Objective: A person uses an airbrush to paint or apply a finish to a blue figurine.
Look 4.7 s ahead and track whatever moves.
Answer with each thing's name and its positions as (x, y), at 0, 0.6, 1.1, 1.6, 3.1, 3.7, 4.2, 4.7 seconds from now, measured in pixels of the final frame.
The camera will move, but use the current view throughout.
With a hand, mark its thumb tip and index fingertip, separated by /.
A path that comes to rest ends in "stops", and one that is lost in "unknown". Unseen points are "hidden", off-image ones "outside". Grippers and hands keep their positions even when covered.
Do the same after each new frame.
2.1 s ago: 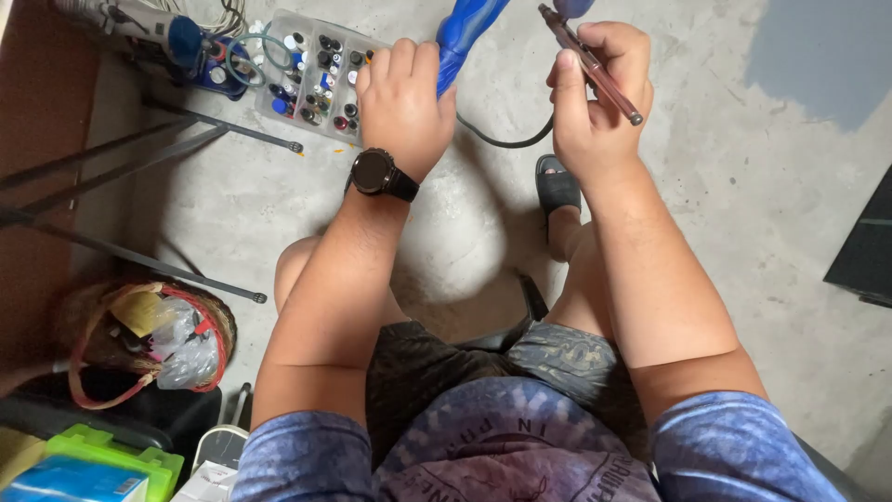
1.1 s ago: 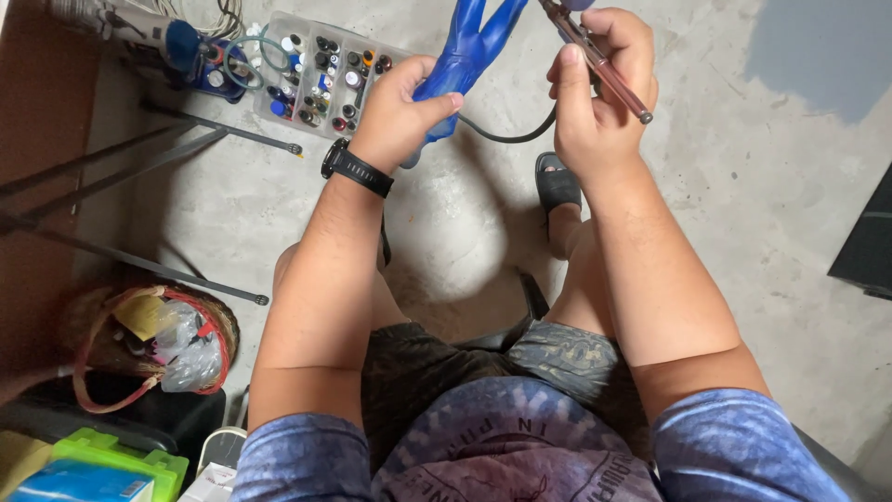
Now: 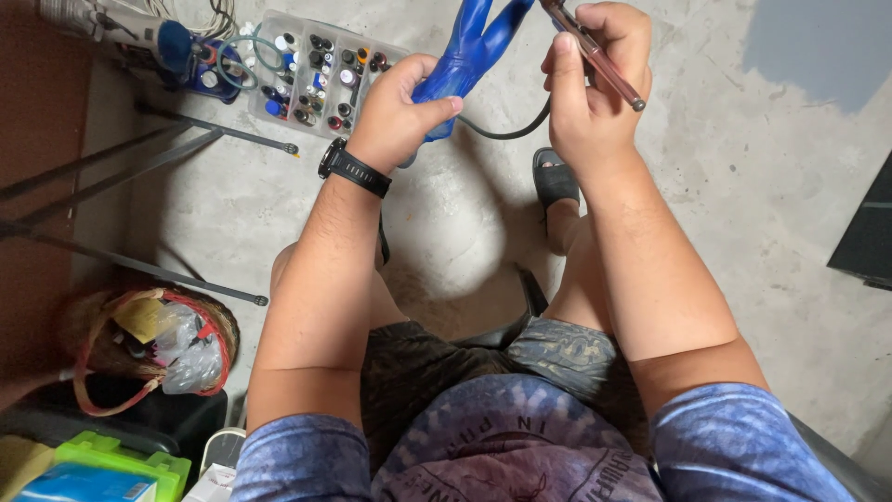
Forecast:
blue figurine: (459, 70) (462, 71) (449, 55) (450, 57) (451, 64) (452, 66) (451, 67) (432, 51)
airbrush with red handle and paint cup: (587, 45) (594, 44) (571, 57) (556, 61) (557, 63) (546, 65) (543, 68) (567, 64)
left hand: (456, 103)/(451, 85) (460, 107)/(454, 87) (449, 95)/(432, 73) (452, 96)/(437, 78) (447, 88)/(449, 74) (461, 96)/(444, 80) (460, 94)/(445, 81) (436, 70)/(433, 43)
right hand: (568, 39)/(582, 26) (575, 36)/(593, 15) (553, 51)/(568, 34) (539, 58)/(553, 41) (538, 59)/(551, 33) (525, 64)/(537, 50) (522, 68)/(533, 54) (552, 59)/(565, 37)

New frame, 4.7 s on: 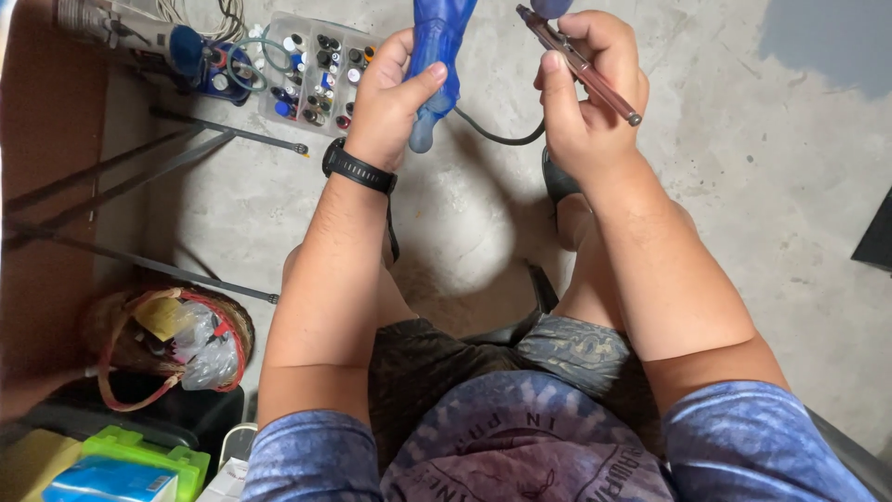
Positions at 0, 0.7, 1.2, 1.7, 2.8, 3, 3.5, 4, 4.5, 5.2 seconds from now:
blue figurine: (436, 49) (446, 56) (446, 57) (444, 63) stops
airbrush with red handle and paint cup: (571, 59) (576, 57) (572, 61) (598, 50) (567, 63) (562, 69) (565, 64) (602, 48) (585, 55) (608, 48)
left hand: (441, 68)/(437, 41) (449, 80)/(448, 54) (448, 81)/(447, 55) (435, 70)/(451, 64) (435, 68)/(446, 66) (435, 68)/(448, 64) (435, 70)/(446, 67) (436, 73)/(449, 66) (435, 75)/(447, 67) (434, 79)/(454, 80)
right hand: (555, 54)/(569, 31) (556, 52)/(576, 39) (552, 58)/(571, 40) (580, 43)/(596, 20) (547, 59)/(564, 44) (542, 65)/(558, 49) (544, 61)/(560, 47) (578, 38)/(592, 28) (561, 50)/(582, 38) (587, 34)/(597, 29)

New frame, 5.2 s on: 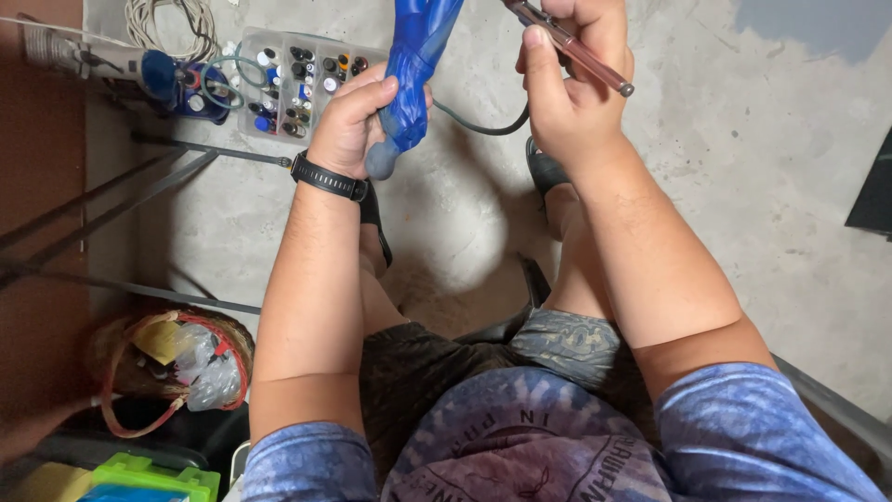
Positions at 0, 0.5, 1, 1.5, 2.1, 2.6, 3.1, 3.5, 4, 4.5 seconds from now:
blue figurine: (410, 71) (409, 73) (414, 64) (417, 49) stops
airbrush with red handle and paint cup: (562, 39) (570, 35) (582, 25) (568, 24) (562, 27) (574, 19) (577, 26) (563, 28) (570, 24) (594, 12)
left hand: (396, 84)/(419, 83) (398, 84)/(420, 84) (414, 90)/(414, 73) (416, 93)/(407, 59) (416, 95)/(407, 61) (418, 97)/(409, 63) (413, 91)/(403, 55) (415, 93)/(407, 59) stops
right hand: (539, 27)/(548, 21) (543, 24)/(557, 18) (556, 14)/outside (548, 19)/outside (542, 22)/(559, 7) (555, 13)/outside (556, 17)/outside (542, 23)/(557, 10) (548, 15)/(560, 6) outside

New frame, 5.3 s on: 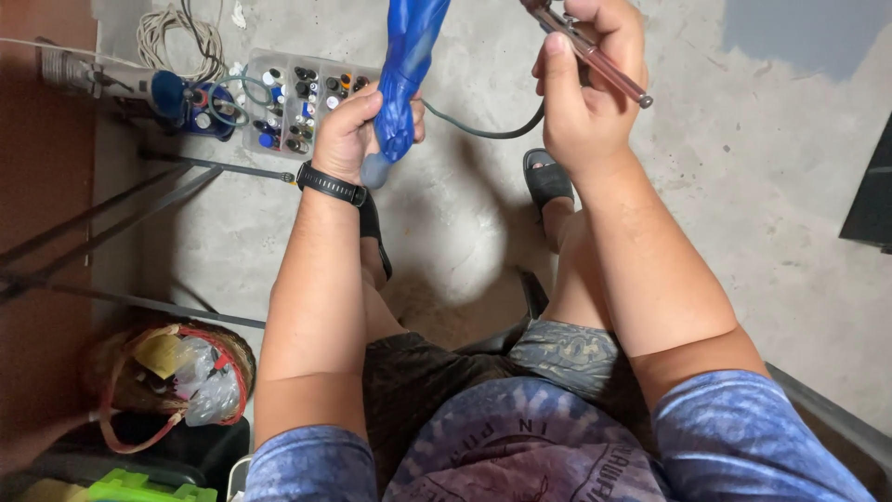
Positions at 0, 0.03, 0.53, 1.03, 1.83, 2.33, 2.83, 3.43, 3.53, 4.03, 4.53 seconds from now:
airbrush with red handle and paint cup: (581, 47) (580, 46) (553, 54) (574, 42) (556, 51) (569, 38) (582, 38) (601, 31) (603, 30) (616, 26) (546, 55)
left hand: (382, 100)/(416, 97) (383, 101)/(416, 100) (386, 105)/(422, 108) (387, 107)/(421, 110) (383, 103)/(421, 106) (387, 107)/(421, 113) (389, 108)/(423, 112) (392, 111)/(425, 113) (393, 111)/(425, 114) (391, 110)/(423, 113) (380, 93)/(424, 102)
right hand: (562, 37)/(573, 15) (561, 38)/(573, 15) (532, 50)/(546, 35) (554, 34)/(568, 22) (537, 47)/(552, 33) (550, 34)/(563, 9) (561, 28)/(573, 18) (577, 16)/(588, 5) (581, 13)/outside (591, 8)/outside (527, 49)/(539, 28)

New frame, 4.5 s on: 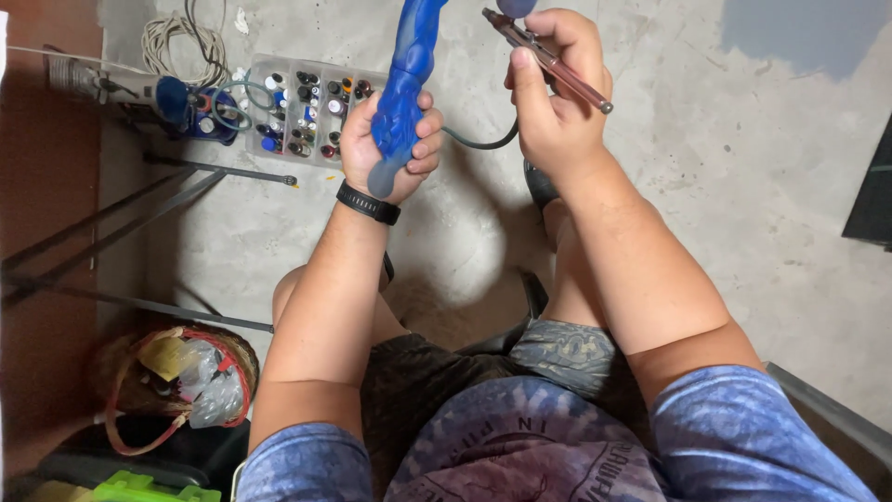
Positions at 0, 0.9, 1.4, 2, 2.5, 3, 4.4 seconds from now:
airbrush with red handle and paint cup: (542, 56) (540, 50) (542, 49) (547, 46) (532, 57) (522, 68) (541, 43)
right hand: (524, 51)/(535, 30) (521, 47)/(537, 32) (524, 46)/(538, 26) (528, 42)/(543, 24) (511, 57)/(526, 39) (500, 67)/(514, 51) (526, 40)/(533, 18)

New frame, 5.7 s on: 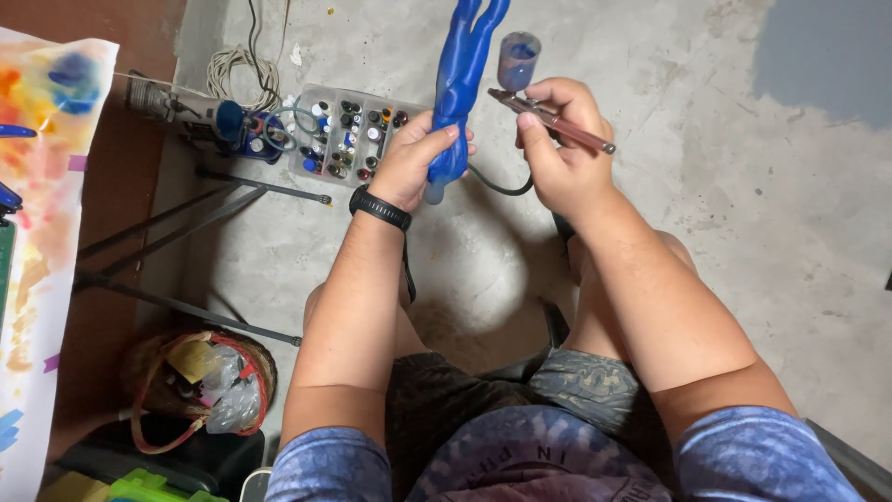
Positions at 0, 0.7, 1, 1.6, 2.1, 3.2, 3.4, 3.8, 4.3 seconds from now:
blue figurine: (454, 98) (455, 102) (455, 102) (455, 104) (439, 104) stops
airbrush with red handle and paint cup: (544, 116) (536, 119) (529, 127) (535, 118) (521, 128) (516, 132) stops
left hand: (456, 129)/(460, 121) (457, 129)/(463, 123) (457, 129)/(462, 123) (457, 128)/(462, 126) (440, 130)/(446, 105) (423, 117)/(449, 109) stops
right hand: (527, 114)/(534, 96) (518, 119)/(528, 104) (511, 126)/(521, 111) (518, 117)/(528, 102) (506, 129)/(512, 107) (500, 133)/(509, 117) stops

